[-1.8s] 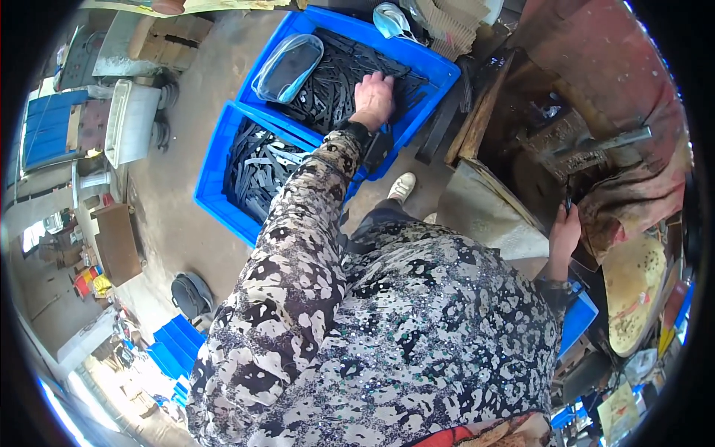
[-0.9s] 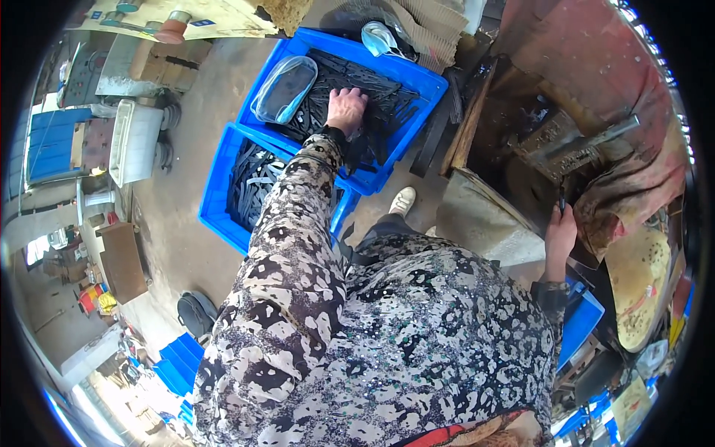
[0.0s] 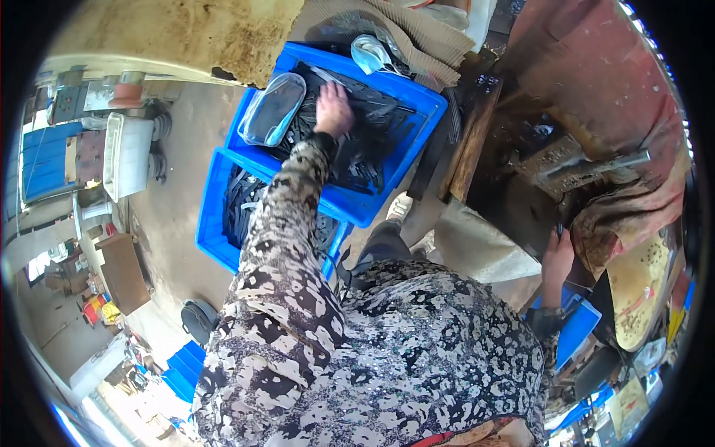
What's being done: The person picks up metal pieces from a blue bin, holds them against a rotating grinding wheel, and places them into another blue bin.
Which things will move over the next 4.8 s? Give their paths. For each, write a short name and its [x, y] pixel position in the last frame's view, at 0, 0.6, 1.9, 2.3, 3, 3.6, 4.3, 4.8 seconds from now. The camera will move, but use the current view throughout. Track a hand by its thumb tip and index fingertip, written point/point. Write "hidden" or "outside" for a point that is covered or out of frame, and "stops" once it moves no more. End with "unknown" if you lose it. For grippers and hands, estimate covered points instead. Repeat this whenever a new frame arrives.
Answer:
bundle of dark metal strips: [559, 229] [555, 222] [552, 179] [548, 181] [549, 171] [556, 179] [558, 180] [554, 175]
flat dark metal strip: hidden hidden [400, 83] [485, 103] hidden hidden hidden hidden
flat dark metal strip: hidden hidden hidden hidden hidden [338, 114] [343, 116] [322, 99]
left hand: [345, 106]/[336, 85] [348, 96]/[338, 89] [399, 103]/[407, 94] [477, 119]/[484, 108] [331, 101]/[327, 97] [336, 124]/[336, 117] [346, 118]/[336, 118] [331, 112]/[328, 110]
right hand: [555, 231]/[557, 228] [552, 224]/[555, 221] [543, 187]/[540, 188] [538, 188]/[536, 183] [540, 177]/[543, 184] [547, 184]/[549, 192] stops

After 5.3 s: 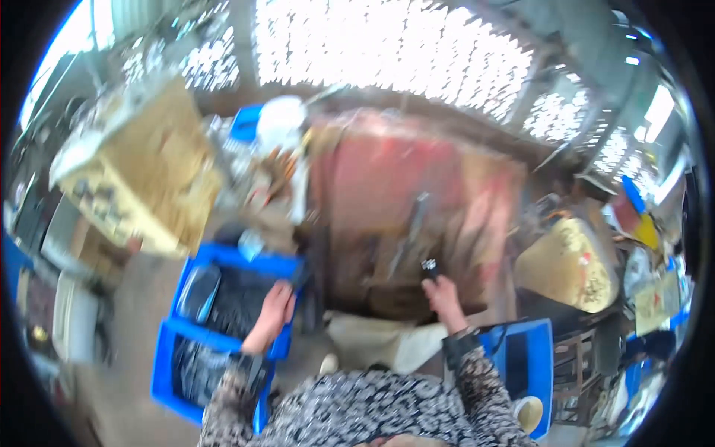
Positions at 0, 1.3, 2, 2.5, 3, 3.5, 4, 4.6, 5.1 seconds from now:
bundle of dark metal strips: [430, 270] [419, 181] stops
flat dark metal strip: [297, 280] hidden hidden hidden hidden hidden hidden hidden [354, 278]
left hand: [291, 285]/[294, 289] [350, 289]/[357, 282] [349, 292]/[355, 284] [349, 292]/[355, 285] stops
right hand: [428, 281]/[431, 286] [414, 189]/[424, 192] [413, 188]/[423, 192] unknown

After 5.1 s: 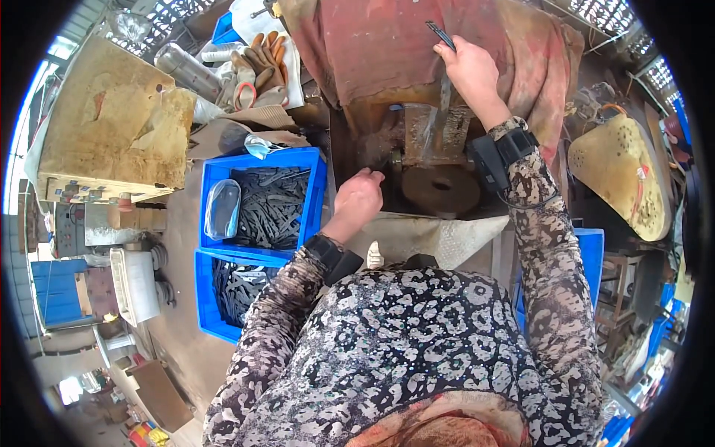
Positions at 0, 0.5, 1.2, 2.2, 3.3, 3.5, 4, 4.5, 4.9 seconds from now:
bundle of dark metal strips: [442, 37] [443, 35] [445, 31] [446, 260] [455, 163] [461, 165] [456, 169] [477, 204] [491, 212]
rusty hinged jig with lever handle: [437, 132] [437, 132] [437, 132] [450, 186] [448, 203] stops
flat dark metal strip: [379, 167] [380, 166] [382, 163] [406, 155] [420, 165] [414, 160] [423, 175] [412, 138] [412, 143]
left hand: [375, 186]/[380, 181] [374, 187]/[379, 181] [377, 183]/[382, 179] [396, 160]/[390, 160] [420, 185]/[415, 181] [402, 189]/[416, 173] [406, 192]/[413, 179] [392, 151]/[403, 143] [395, 153]/[403, 146]
right hand: [435, 47]/[449, 50] [438, 45]/[452, 52] [439, 42]/[451, 44] [448, 265]/[451, 254] [446, 160]/[443, 154] [454, 167]/[451, 160] [445, 173]/[447, 175] [470, 216]/[463, 204] [474, 220]/[472, 217]

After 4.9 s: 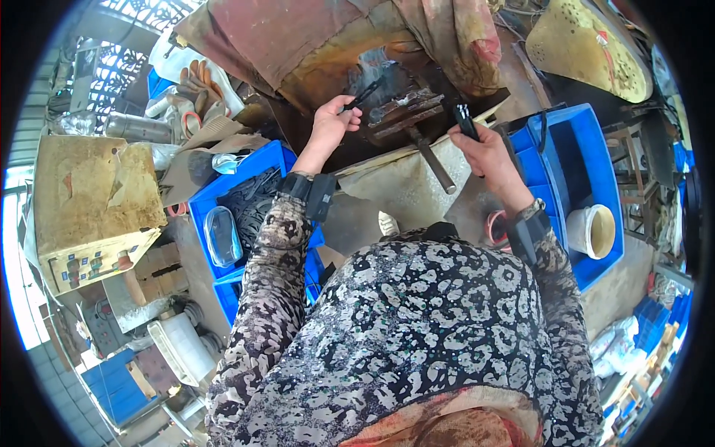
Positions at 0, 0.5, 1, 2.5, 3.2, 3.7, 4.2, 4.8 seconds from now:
bundle of dark metal strips: [466, 123] [430, 80] [409, 66] [441, 139] outside outside [426, 69] hidden
rusty hinged jig with lever handle: [408, 118] [408, 118] [408, 118] [399, 101] [383, 63] stops
flat dark metal strip: [363, 95] [390, 103] [377, 99] [326, 92] [336, 106] [335, 105] hidden hidden
left hand: [352, 112]/[356, 102] [373, 126]/[379, 110] [357, 123]/[367, 112] [336, 129]/[336, 105] [340, 145]/[340, 116] [343, 146]/[342, 119] [367, 134]/[364, 130] [353, 136]/[356, 129]
right hand: [452, 137]/[449, 137] [417, 84]/[425, 92] [394, 74]/[402, 81] [429, 146]/[424, 123] outside outside [429, 85]/[424, 72] [421, 104]/[422, 100]

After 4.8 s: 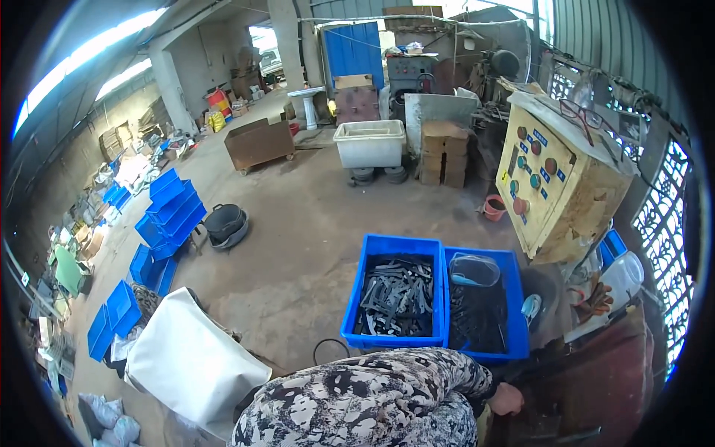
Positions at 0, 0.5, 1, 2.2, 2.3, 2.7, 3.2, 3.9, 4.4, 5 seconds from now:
flat dark metal strip: hidden hidden hidden hidden hidden hidden hidden [544, 404] [534, 409] [532, 413]
left hand: [506, 413]/[509, 416] [504, 413]/[506, 415] [504, 421]/[504, 421] [491, 321]/[499, 320] [513, 336]/[522, 337] [524, 324]/[533, 316] [492, 320]/[497, 311] [524, 399]/[533, 400] [519, 400]/[517, 406] [516, 406]/[517, 413]

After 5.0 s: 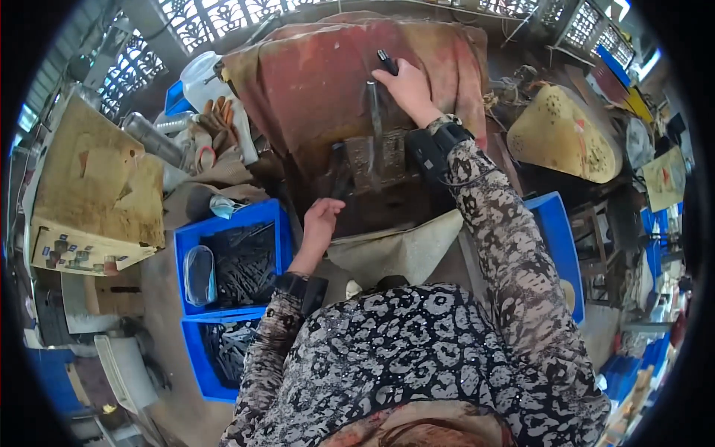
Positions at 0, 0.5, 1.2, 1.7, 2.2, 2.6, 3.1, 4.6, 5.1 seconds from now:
bundle of dark metal strips: [388, 63] [349, 79] [347, 79] [343, 79] [342, 79] [344, 80] [342, 79] hidden [348, 79]
flat dark metal strip: [338, 187] hidden hidden hidden hidden hidden hidden [332, 185] [325, 180]
left hand: [331, 210]/[339, 207] [325, 208]/[332, 209] [330, 211]/[335, 205] [326, 215]/[334, 206] [329, 209]/[335, 203] [330, 210]/[337, 205] [330, 210]/[336, 205] [320, 206]/[325, 199] [317, 201]/[321, 195]
right hand: [373, 72]/[389, 68] [352, 93]/[358, 93] [351, 94]/[359, 92] [348, 95]/[357, 93] stops

